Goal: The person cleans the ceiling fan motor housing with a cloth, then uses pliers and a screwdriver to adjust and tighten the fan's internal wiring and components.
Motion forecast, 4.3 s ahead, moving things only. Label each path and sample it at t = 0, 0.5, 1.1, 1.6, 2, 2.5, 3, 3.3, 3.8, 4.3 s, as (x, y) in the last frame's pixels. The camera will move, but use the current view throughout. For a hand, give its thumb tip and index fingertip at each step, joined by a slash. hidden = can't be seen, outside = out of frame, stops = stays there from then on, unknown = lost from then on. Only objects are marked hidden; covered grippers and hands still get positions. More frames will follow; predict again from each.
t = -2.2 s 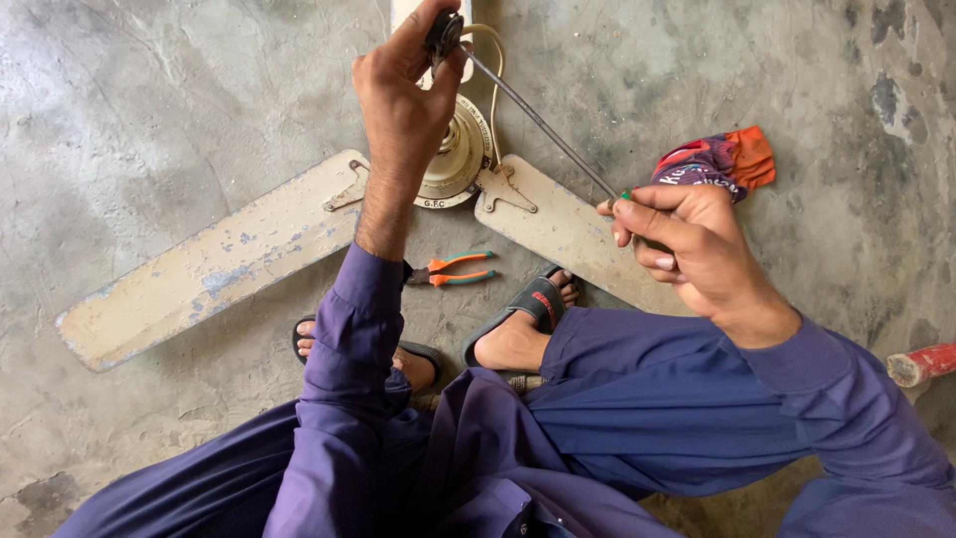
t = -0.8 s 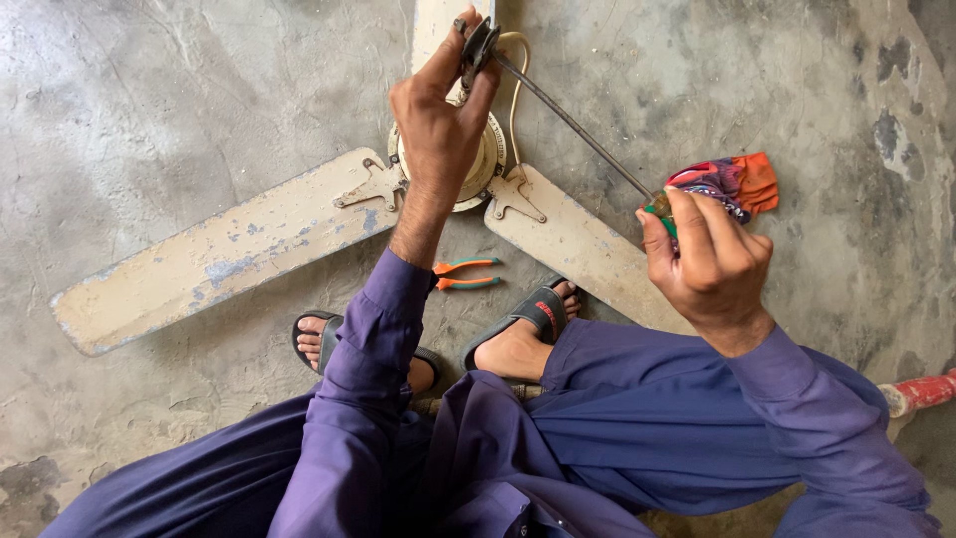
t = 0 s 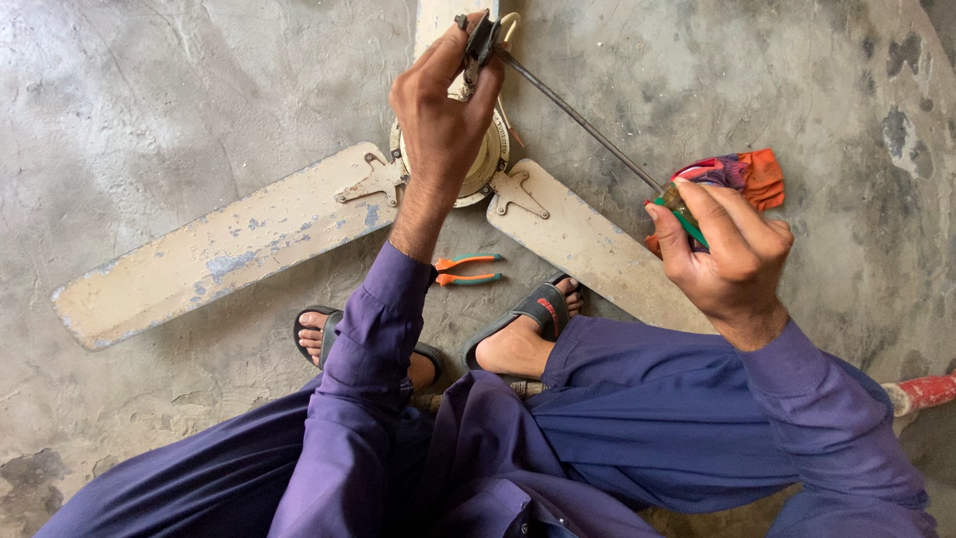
green-handled screwdriver: (617, 152) (612, 152) (608, 152) (605, 149) (605, 153) (602, 157) (554, 205) (537, 203) stops
left hand: (491, 55)/(480, 17) (490, 51)/(484, 24) (488, 51)/(488, 35) (492, 47)/(485, 40) (490, 45)/(482, 46) (493, 42)/(488, 29) (467, 156)/(441, 63) (481, 156)/(453, 98) (479, 145)/(455, 101) (474, 146)/(456, 103)
right hand: (651, 207)/(681, 184) (651, 207)/(678, 185) (645, 210)/(673, 186) (643, 208)/(672, 184) (639, 210)/(659, 187) (650, 203)/(636, 215) (582, 237)/(585, 229) (564, 234)/(575, 224) stops

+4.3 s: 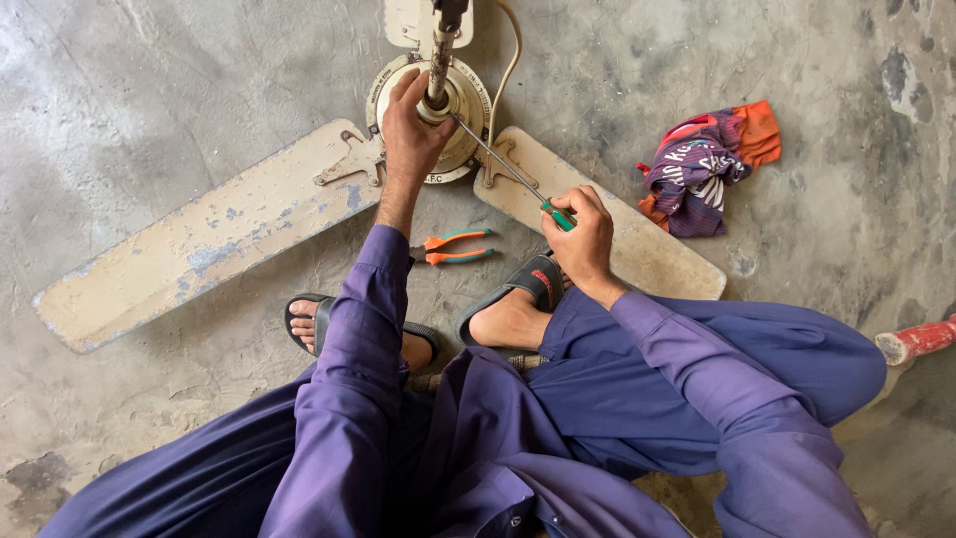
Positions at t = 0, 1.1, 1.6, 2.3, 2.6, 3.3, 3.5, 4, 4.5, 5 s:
green-handled screwdriver: (520, 178) (518, 170) (519, 167) (524, 159) (520, 165) stops
right hand: (545, 213)/(556, 203) (547, 194)/(548, 208) (552, 188)/(551, 205) (555, 193)/(570, 183) (543, 194)/(558, 189) (553, 204)/(532, 176) (547, 203)/(531, 180) (537, 194)/(548, 184) (539, 198)/(543, 207) (542, 186)/(544, 200)

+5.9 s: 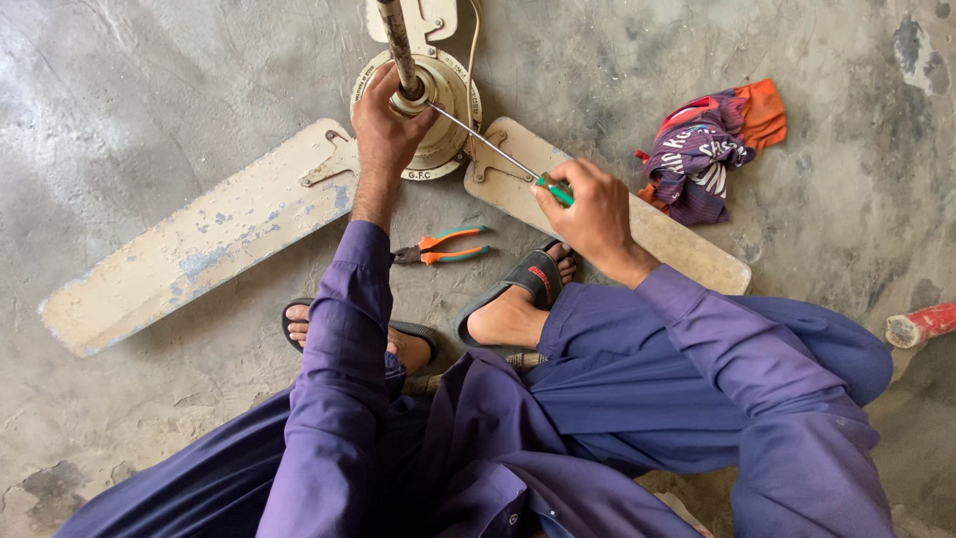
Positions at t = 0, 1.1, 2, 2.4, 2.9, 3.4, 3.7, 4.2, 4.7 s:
right hand: (535, 190)/(556, 182) (529, 198)/(552, 191) (529, 201)/(545, 198) (529, 200)/(534, 201) (530, 192)/(544, 191) (529, 193)/(541, 196) stops

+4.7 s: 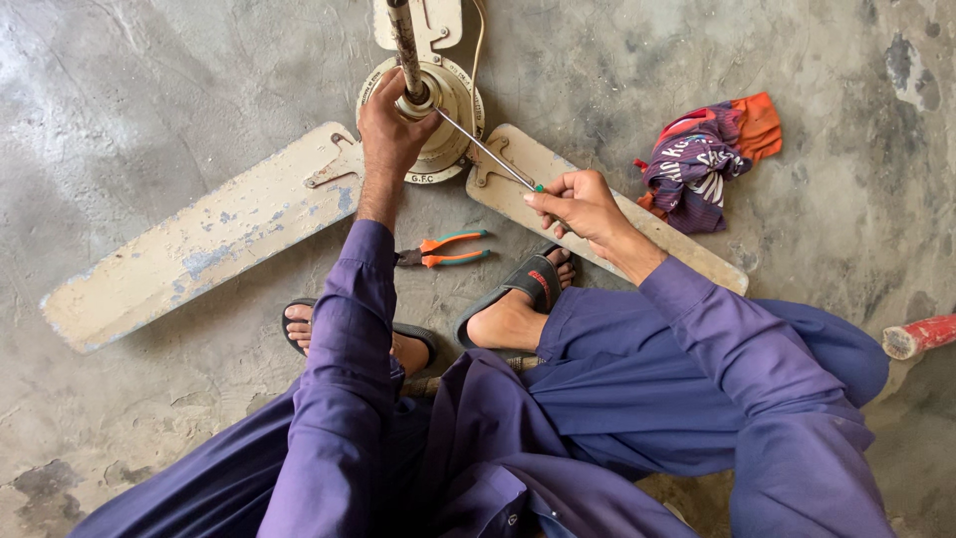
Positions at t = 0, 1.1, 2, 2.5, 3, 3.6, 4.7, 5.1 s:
right hand: (530, 197)/(538, 201) (533, 200)/(544, 195) (531, 196)/(543, 195) (536, 192)/(540, 203) (532, 198)/(536, 216) (533, 189)/(531, 209) (533, 202)/(528, 172) (536, 201)/(525, 182)

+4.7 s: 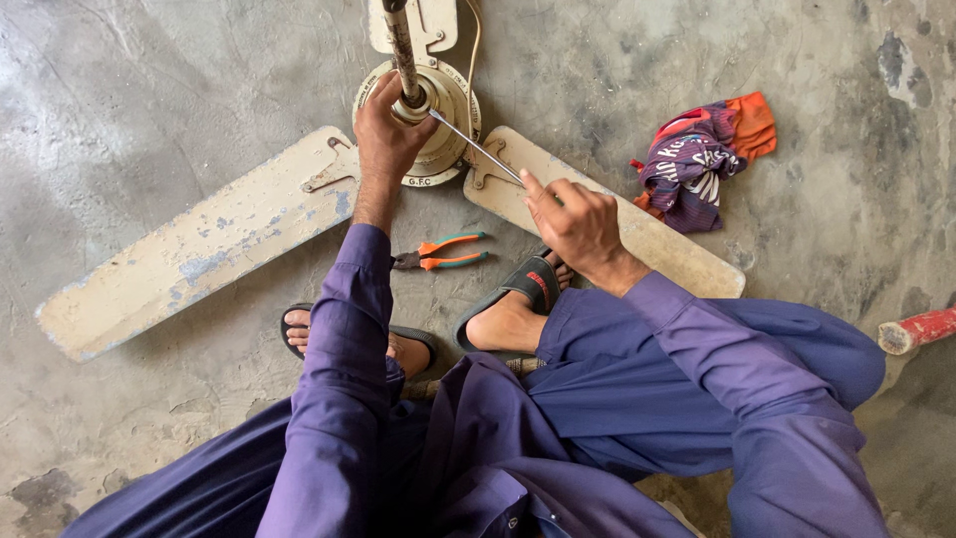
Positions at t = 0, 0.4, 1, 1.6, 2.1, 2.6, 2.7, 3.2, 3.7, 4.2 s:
right hand: (530, 207)/(525, 178) (533, 206)/(523, 187) (534, 196)/(541, 184) (531, 201)/(542, 181) (527, 195)/(546, 189) (529, 191)/(534, 201) (529, 190)/(534, 201) (533, 200)/(547, 188) (527, 201)/(545, 191) (520, 196)/(536, 193)

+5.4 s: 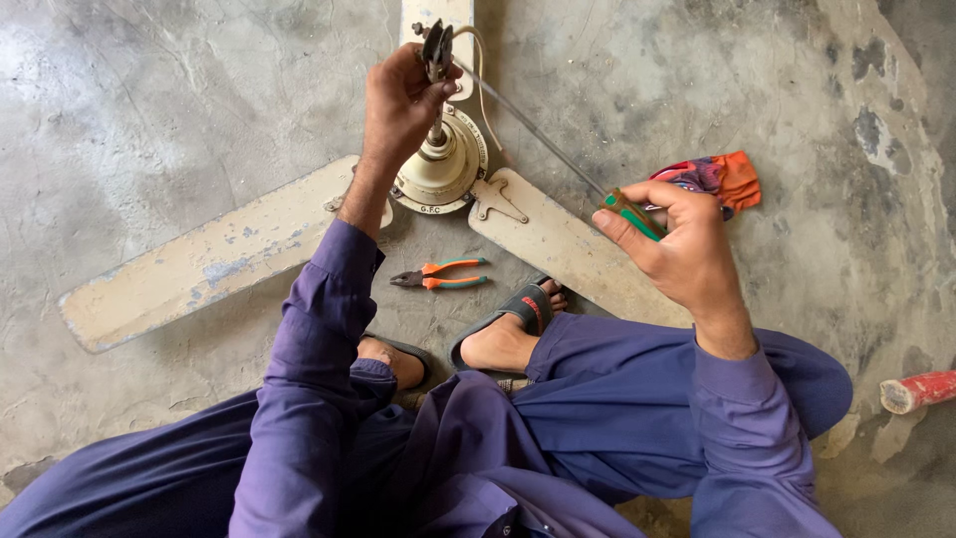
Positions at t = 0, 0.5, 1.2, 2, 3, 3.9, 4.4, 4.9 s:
green-handled screwdriver: (566, 160) (565, 149) (544, 154) (546, 144) (547, 136) (564, 132) (570, 136) (547, 138)
left hand: (447, 78)/(444, 65) (450, 73)/(442, 53) (458, 48)/(441, 4) (460, 38)/outside (456, 29)/(451, 10) (460, 34)/(448, 14) (461, 36)/(451, 24) (457, 34)/(449, 11)
right hand: (599, 219)/(609, 206) (593, 206)/(602, 199) (580, 208)/(594, 186) (581, 204)/(605, 182) (589, 202)/(607, 171) (607, 184)/(628, 159) (615, 165)/(603, 185) (583, 197)/(607, 179)

